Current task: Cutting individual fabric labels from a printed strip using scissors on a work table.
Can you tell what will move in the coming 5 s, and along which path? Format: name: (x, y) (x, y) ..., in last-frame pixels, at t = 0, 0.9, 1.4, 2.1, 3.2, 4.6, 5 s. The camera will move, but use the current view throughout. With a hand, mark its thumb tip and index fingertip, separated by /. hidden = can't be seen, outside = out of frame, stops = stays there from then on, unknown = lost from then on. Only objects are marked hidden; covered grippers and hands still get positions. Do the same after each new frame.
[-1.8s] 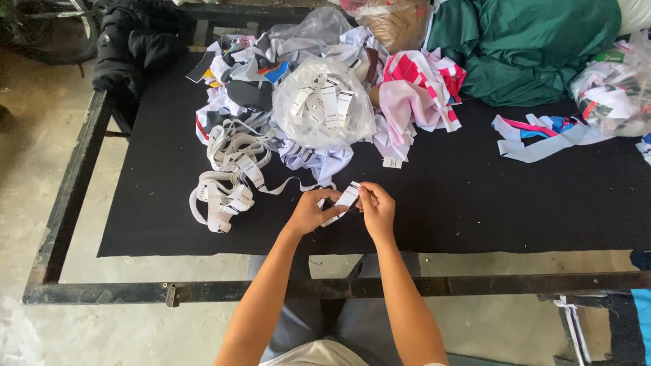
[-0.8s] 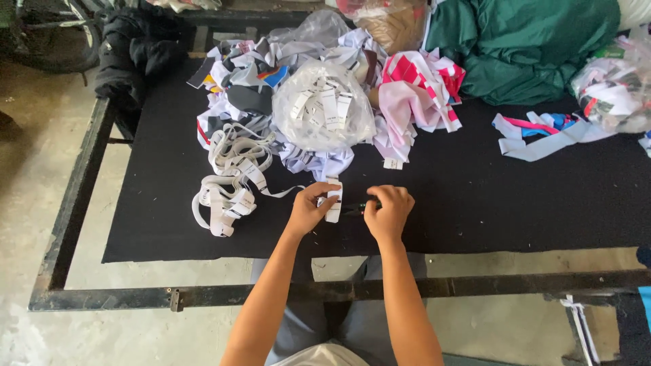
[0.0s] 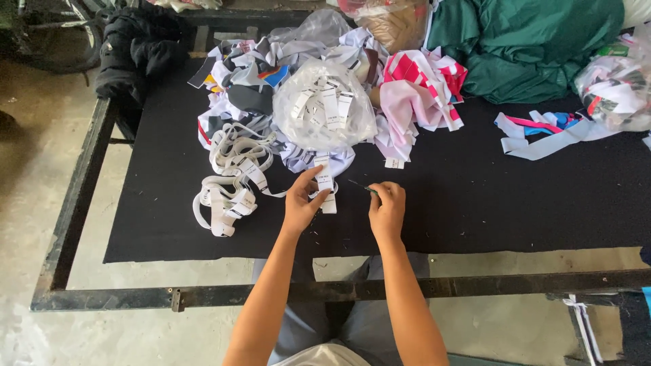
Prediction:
long white printed label strip: (325, 185) (332, 192) (337, 197) (339, 197) (335, 210) stops
small red-handled thread snips: (366, 189) (361, 192) (354, 200) (353, 200) (353, 201) (372, 188) (373, 187)
left hand: (327, 191)/(321, 166) (335, 206)/(330, 173) (338, 209)/(335, 175) (338, 212)/(336, 177) (338, 212)/(337, 178) (336, 210)/(333, 174) (337, 210)/(334, 173)
right hand: (375, 192)/(371, 188) (369, 186)/(364, 195) (359, 189)/(355, 203) (360, 189)/(357, 205) (358, 190)/(356, 204) (385, 184)/(377, 192) (385, 185)/(379, 192)

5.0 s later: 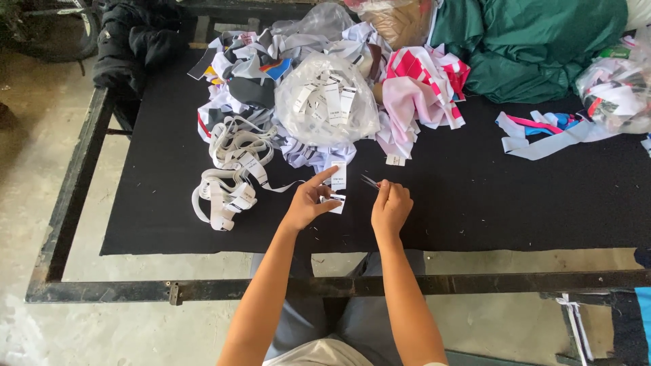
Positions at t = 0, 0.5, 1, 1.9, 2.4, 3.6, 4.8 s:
small red-handled thread snips: (374, 184) (370, 190) (377, 190) (384, 187) (388, 166) (341, 104) (360, 197)
single white printed label: (339, 176) (352, 185) (351, 197) (354, 196) (358, 171) hidden hidden
left hand: (338, 207)/(335, 169) (341, 214)/(348, 190) (342, 214)/(350, 194) (337, 205)/(347, 196) (343, 201)/(346, 186) (341, 193)/(339, 184) (343, 198)/(343, 197)
right hand: (386, 182)/(380, 189) (353, 192)/(363, 184) (362, 193)/(365, 185) (365, 190)/(367, 186) (366, 168)/(372, 164) (326, 119)/(334, 112) (346, 200)/(347, 200)

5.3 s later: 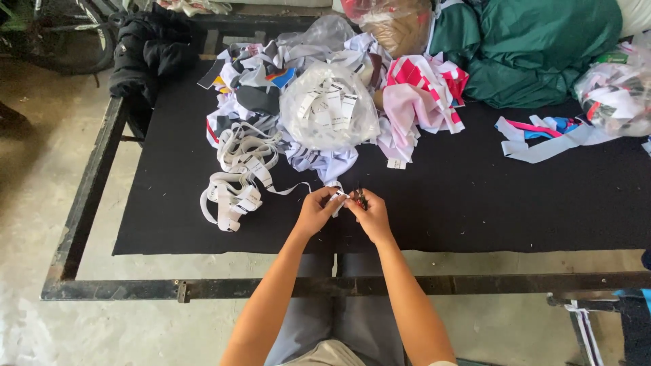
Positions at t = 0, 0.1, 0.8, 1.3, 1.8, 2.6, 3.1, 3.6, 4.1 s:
long white printed label strip: (337, 199) (337, 200) (327, 194) stops
small red-handled thread snips: (360, 198) (360, 198) (355, 192) (350, 187) (349, 188) (353, 187) (347, 196) stops
left hand: (342, 198)/(343, 198) (344, 198)/(344, 198) (331, 187)/(334, 188) (328, 185)/(333, 189) (332, 186)/(333, 198) stops
right hand: (347, 201)/(349, 202) (347, 201)/(350, 201) (346, 198)/(352, 192) (354, 192)/(350, 186) (357, 190)/(349, 193) (365, 188)/(353, 195) (350, 192)/(345, 197) stops

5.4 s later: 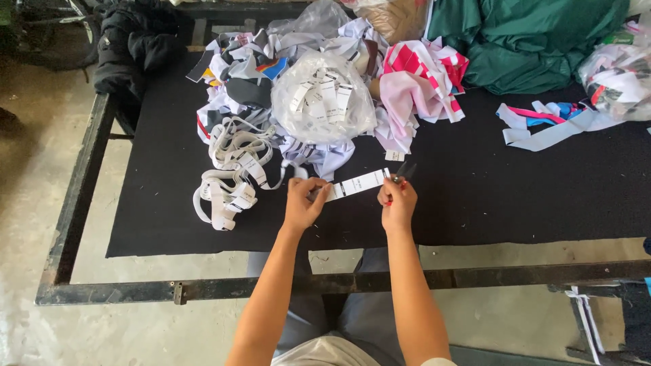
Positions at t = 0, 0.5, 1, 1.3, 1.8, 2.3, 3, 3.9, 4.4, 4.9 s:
small red-handled thread snips: (399, 177) (419, 190) (360, 187) (374, 183) (423, 181) (422, 178) (418, 174) (367, 184) (390, 178) (401, 177)
left hand: (329, 187)/(329, 187) (338, 197)/(328, 188) (346, 197)/(339, 166) (348, 199)/(345, 184) (315, 177)/(311, 175) (305, 173)/(303, 166) (300, 170)/(299, 166) (344, 197)/(341, 191) (346, 198)/(346, 192) (323, 185)/(327, 182)
right hand: (384, 178)/(388, 184) (427, 178)/(427, 187) (348, 196)/(354, 198) (364, 185)/(367, 191) (413, 177)/(417, 180) (409, 174)/(414, 176) (403, 174)/(406, 176) (357, 185)/(357, 188) (377, 177)/(377, 178) (386, 175)/(387, 177)

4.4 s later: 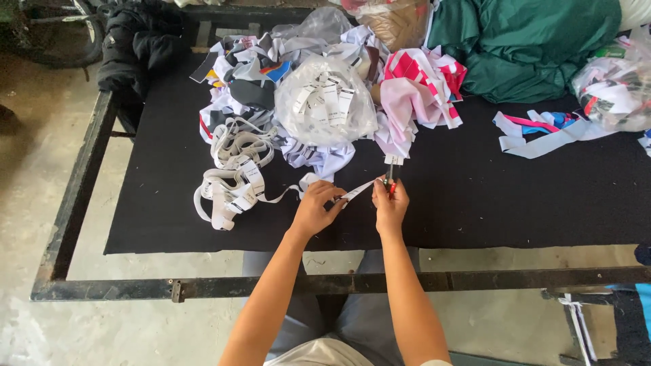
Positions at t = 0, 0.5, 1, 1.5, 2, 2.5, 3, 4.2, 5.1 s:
long white printed label strip: (353, 192) (345, 182) (344, 184) (348, 190) (357, 190) (324, 192) (328, 197) (329, 183) (342, 190)
small red-handled thread snips: (390, 181) (400, 180) (374, 189) (380, 185) (402, 179) (363, 186) (362, 182) (359, 193) (358, 203)
left hand: (346, 200)/(346, 194) (324, 187)/(327, 184) (339, 195)/(335, 170) (344, 203)/(344, 178) (349, 200)/(347, 196) (326, 184)/(326, 172) (332, 187)/(333, 172) (333, 196)/(327, 167) (341, 209)/(344, 178)
right hand: (376, 180)/(376, 181) (385, 178)/(386, 180) (360, 189)/(364, 188) (370, 186)/(372, 186) (384, 179)/(387, 181) (360, 188)/(354, 178) (367, 184)/(359, 179) (370, 182)/(360, 200) (367, 188)/(363, 210)

